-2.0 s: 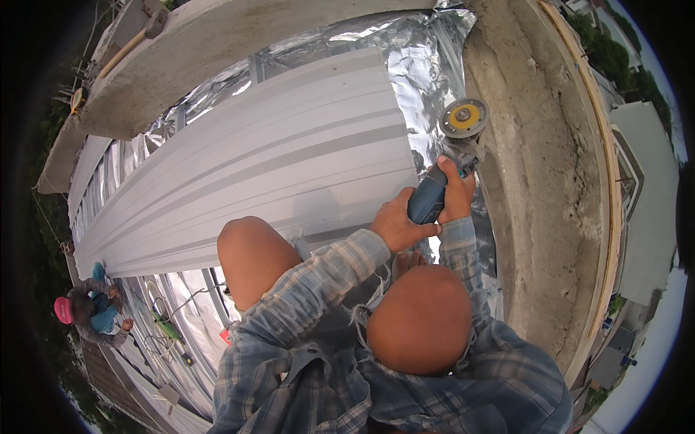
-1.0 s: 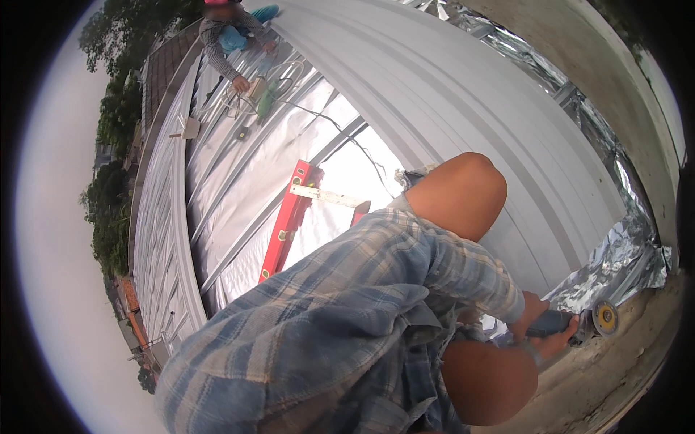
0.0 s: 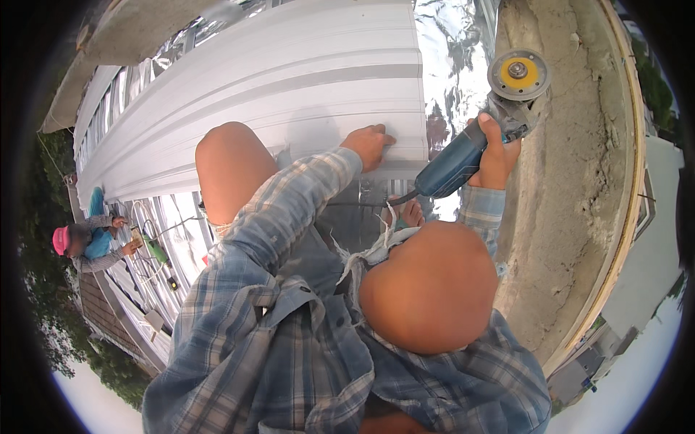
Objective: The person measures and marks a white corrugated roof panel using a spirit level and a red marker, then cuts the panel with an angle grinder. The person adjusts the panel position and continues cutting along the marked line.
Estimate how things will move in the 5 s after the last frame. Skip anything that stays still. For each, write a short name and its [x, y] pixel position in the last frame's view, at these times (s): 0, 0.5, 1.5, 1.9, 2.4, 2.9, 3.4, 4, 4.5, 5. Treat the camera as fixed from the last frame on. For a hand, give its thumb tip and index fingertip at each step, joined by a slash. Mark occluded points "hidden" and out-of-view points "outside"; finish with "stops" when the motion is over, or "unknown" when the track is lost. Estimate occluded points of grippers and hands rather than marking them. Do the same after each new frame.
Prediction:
blue angle grinder with yellow disc: [485, 132] [489, 129] [477, 112] [479, 116] [479, 113] [480, 105] [514, 79] [512, 35] [473, 26] [473, 32]
left hand: [378, 162]/[390, 142] [423, 151]/[436, 136] [458, 185]/[452, 147] [456, 188]/[453, 150] [459, 182]/[447, 138] [465, 175]/[445, 132] outside outside outside outside
right hand: [484, 116]/[499, 108] [488, 115]/[488, 113] [468, 106]/[489, 100] [487, 114]/[485, 110] [507, 117]/[488, 109] [503, 102]/[483, 101] [505, 68]/[524, 62] [499, 38]/[515, 21] [458, 26]/[478, 16] [457, 31]/[479, 21]

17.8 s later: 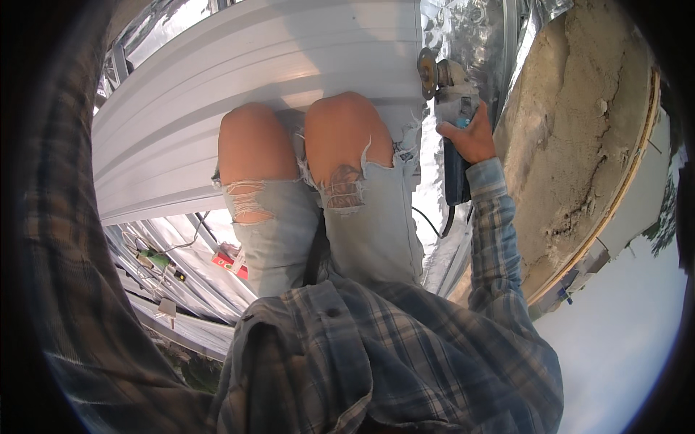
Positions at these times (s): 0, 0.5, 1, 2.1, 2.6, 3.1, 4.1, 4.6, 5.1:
blue angle grinder with yellow disc: [455, 117] [456, 126] [456, 116] [453, 129] [452, 119] [451, 120] [450, 127] [448, 133] [447, 139]
right hand: [442, 125]/[471, 96] [439, 131]/[470, 105] [438, 124]/[470, 96] [438, 139]/[469, 108] [435, 125]/[467, 98] [434, 125]/[463, 100] [433, 134]/[462, 107] [433, 141]/[459, 115] [432, 148]/[461, 122]

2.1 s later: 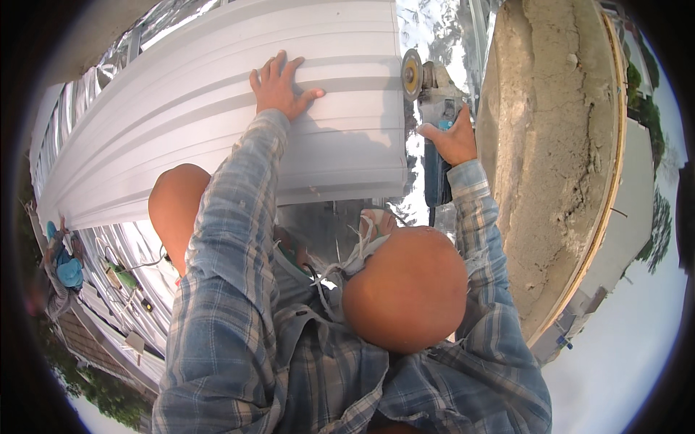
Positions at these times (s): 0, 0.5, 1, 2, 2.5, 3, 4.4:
blue angle grinder with yellow disc: [438, 119] [436, 111] [434, 113] [434, 124] [433, 129] [433, 135] [434, 150]
right hand: [423, 128]/[451, 99] [418, 115]/[448, 91] [418, 117]/[445, 95] [417, 130]/[445, 105] [418, 136]/[443, 112] [418, 144]/[446, 120] [419, 160]/[446, 134]

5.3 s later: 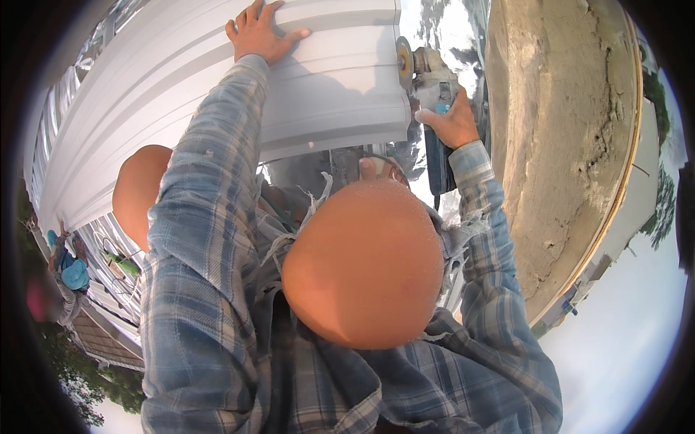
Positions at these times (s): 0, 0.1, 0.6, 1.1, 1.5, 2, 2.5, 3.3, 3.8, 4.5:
blue angle grinder with yellow disc: [435, 106] [434, 109] [437, 115] [439, 117] [439, 121] [441, 125] [442, 129] [445, 141] [445, 150] [445, 157]
right hand: [421, 114]/[449, 87] [421, 115]/[450, 88] [421, 121]/[448, 91] [422, 126]/[449, 96] [422, 128]/[448, 98] [425, 131]/[452, 103] [425, 135]/[450, 107] [427, 150]/[455, 118] [428, 162]/[454, 131] [426, 170]/[454, 138]

